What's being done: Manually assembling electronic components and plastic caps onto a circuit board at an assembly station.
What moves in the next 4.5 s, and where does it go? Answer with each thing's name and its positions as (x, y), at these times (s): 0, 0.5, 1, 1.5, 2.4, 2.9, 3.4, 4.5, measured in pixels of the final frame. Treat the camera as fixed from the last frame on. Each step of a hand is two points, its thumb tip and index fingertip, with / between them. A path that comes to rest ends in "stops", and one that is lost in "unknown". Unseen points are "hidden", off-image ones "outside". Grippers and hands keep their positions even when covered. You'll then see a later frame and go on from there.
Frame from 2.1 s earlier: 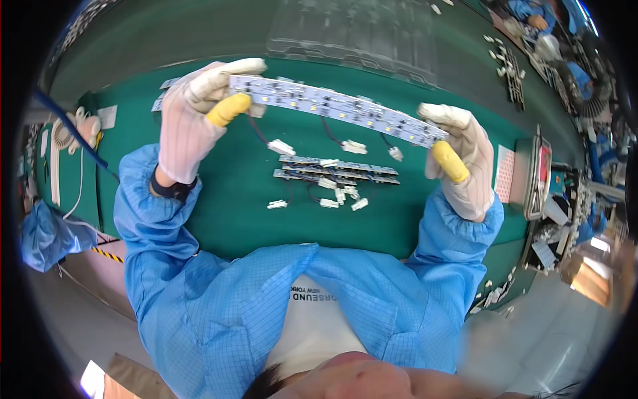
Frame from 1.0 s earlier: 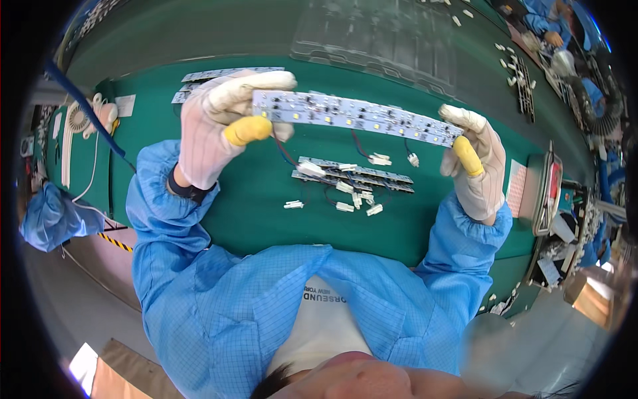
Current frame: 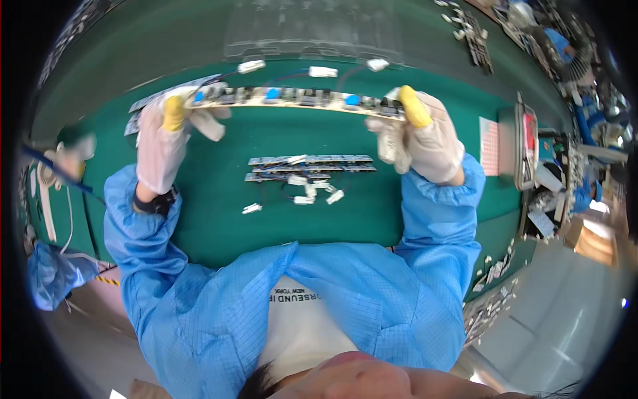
white LED circuit board strip with wires: (294, 98) (293, 110) (180, 85) stops
bunch of wired LED circuit boards: (475, 40) (475, 40) (476, 41) (459, 31) (317, 124) (314, 135) stops
white LED circuit board strip with wires: hidden hidden hidden hidden hidden hidden (312, 127) (325, 122)
left hand: (189, 93)/(214, 102) (226, 105)/(239, 82) (138, 80)/(135, 63) (260, 193)/(283, 169) (280, 199)/(298, 188) (254, 161)/(268, 160) (196, 111)/(272, 92) (249, 170)/(245, 109)
right hand: (406, 89)/(378, 106) (376, 129)/(365, 94) (450, 66)/(490, 54) (452, 49)/(460, 44) (344, 125)/(336, 112) (363, 106)/(361, 85) (377, 119)/(372, 115) (420, 111)/(407, 92)

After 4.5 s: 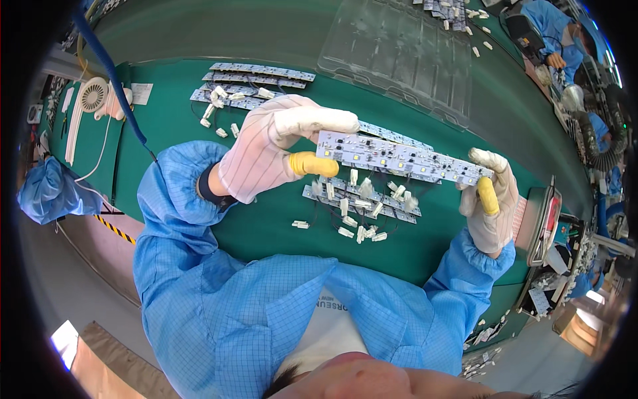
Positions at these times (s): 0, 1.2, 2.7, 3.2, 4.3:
white LED circuit board strip with wires: (407, 160) (394, 156) (361, 190) (364, 189) (380, 201)
black and yellow cutting pliers: (471, 180) (471, 180) (370, 160) (363, 159) (557, 262)
left hand: (330, 180)/(340, 122) (315, 130)/(334, 119) (336, 172)/(336, 155) (334, 168)/(334, 152) (333, 165)/(337, 153)
right hand: (482, 174)/(473, 153) (458, 189)/(497, 160) (372, 185)/(396, 157) (365, 183)/(392, 158) (552, 278)/(542, 232)

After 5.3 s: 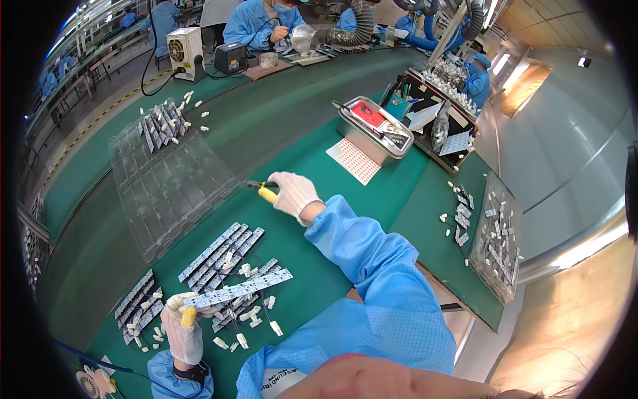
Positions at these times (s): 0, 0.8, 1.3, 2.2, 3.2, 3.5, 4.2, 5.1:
white LED circuit board strip with wires: (237, 290) (231, 289) (224, 284) (193, 264) stops
black and yellow cutting pliers: (263, 186) (281, 174) stops
left hand: (192, 308)/(189, 296) (181, 308)/(188, 295) (168, 306)/(177, 293) (169, 309)/(157, 285) (170, 312)/(166, 293) (161, 309)/(162, 295) (157, 311)/(150, 286) (169, 311)/(152, 294)
right hand: (268, 193)/(271, 184) (267, 219)/(254, 185) (252, 210)/(241, 181) (224, 229)/(217, 219) (231, 226)/(221, 223) (226, 232)/(216, 225) (227, 238)/(213, 226) (230, 232)/(215, 224)

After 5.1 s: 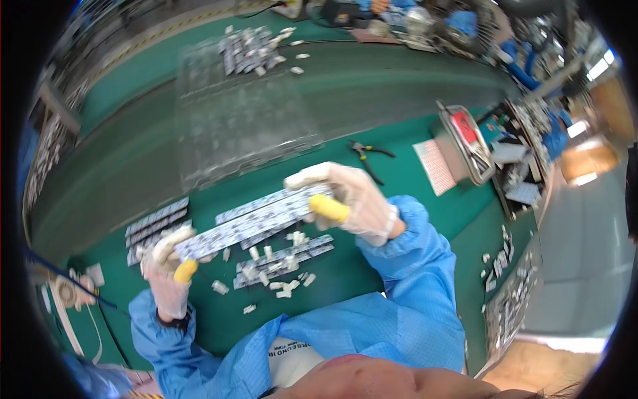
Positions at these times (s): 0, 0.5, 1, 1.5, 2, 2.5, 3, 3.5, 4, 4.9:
left hand: (197, 258)/(182, 230) (222, 264)/(208, 229) (219, 261)/(209, 231) (216, 264)/(202, 228) (220, 268)/(205, 231) (217, 269)/(200, 229) (214, 271)/(197, 229) (215, 268)/(197, 228) (196, 267)/(186, 225) (187, 263)/(174, 220)
right hand: (309, 202)/(293, 185) (319, 186)/(311, 179) (317, 188)/(310, 180) (317, 184)/(312, 172) (317, 185)/(312, 164) (321, 186)/(314, 166) (323, 189)/(316, 165) (320, 186)/(315, 166) (315, 195)/(311, 169) (315, 206)/(305, 175)

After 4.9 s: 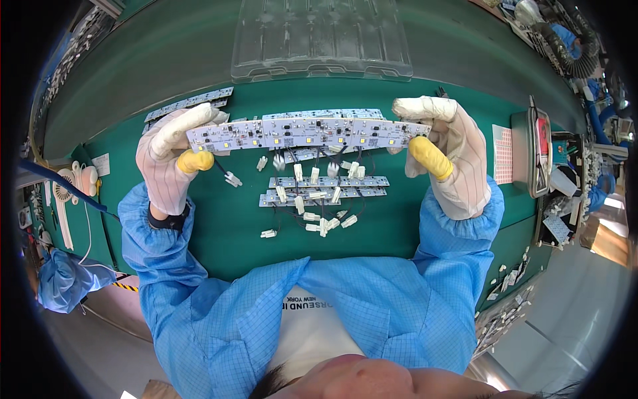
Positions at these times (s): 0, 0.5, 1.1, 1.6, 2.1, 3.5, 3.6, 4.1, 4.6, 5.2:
white LED circuit board strip with wires: (309, 133) (312, 133) (318, 122) (305, 125) (312, 121) (309, 116) (307, 115) (314, 112) (305, 122) (309, 112)
left hand: (210, 166)/(209, 106) (211, 159)/(209, 105) (207, 139)/(216, 98) (220, 158)/(216, 110) (237, 171)/(225, 112) (222, 123)/(220, 90) (223, 125)/(220, 91) (229, 148)/(220, 105) (213, 113)/(220, 90) (224, 144)/(222, 99)
right hand: (417, 144)/(405, 101) (420, 141)/(406, 100) (421, 145)/(403, 108) (418, 124)/(405, 96) (412, 115)/(401, 91) (415, 151)/(399, 104) (406, 143)/(398, 103) (412, 117)/(401, 93) (414, 159)/(384, 104) (413, 111)/(399, 89)

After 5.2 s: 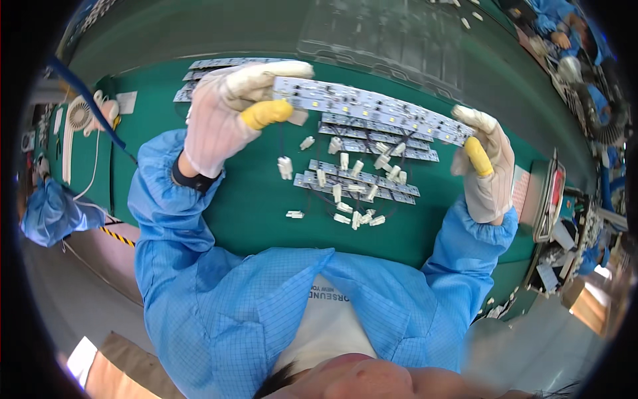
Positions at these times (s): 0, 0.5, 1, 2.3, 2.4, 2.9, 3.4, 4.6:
white LED circuit board strip with wires: (379, 107) (378, 100) (381, 115) (247, 52) (248, 50) (257, 54) hidden hidden
bunch of wired LED circuit boards: (191, 85) (191, 85) (191, 85) (191, 85) (191, 85) (191, 85) (219, 9) outside
left hand: (293, 111)/(303, 66) (293, 96)/(309, 81) (282, 74)/(296, 67) (203, 45)/(213, 38) (206, 41)/(217, 32) (227, 87)/(234, 54) (206, 26)/(194, 15) (299, 108)/(311, 70)
right hand: (474, 135)/(460, 112) (473, 119)/(452, 109) (479, 157)/(447, 145) (456, 132)/(440, 110) (459, 135)/(441, 111) (458, 126)/(445, 114) (445, 130)/(428, 114) (421, 127)/(427, 114)

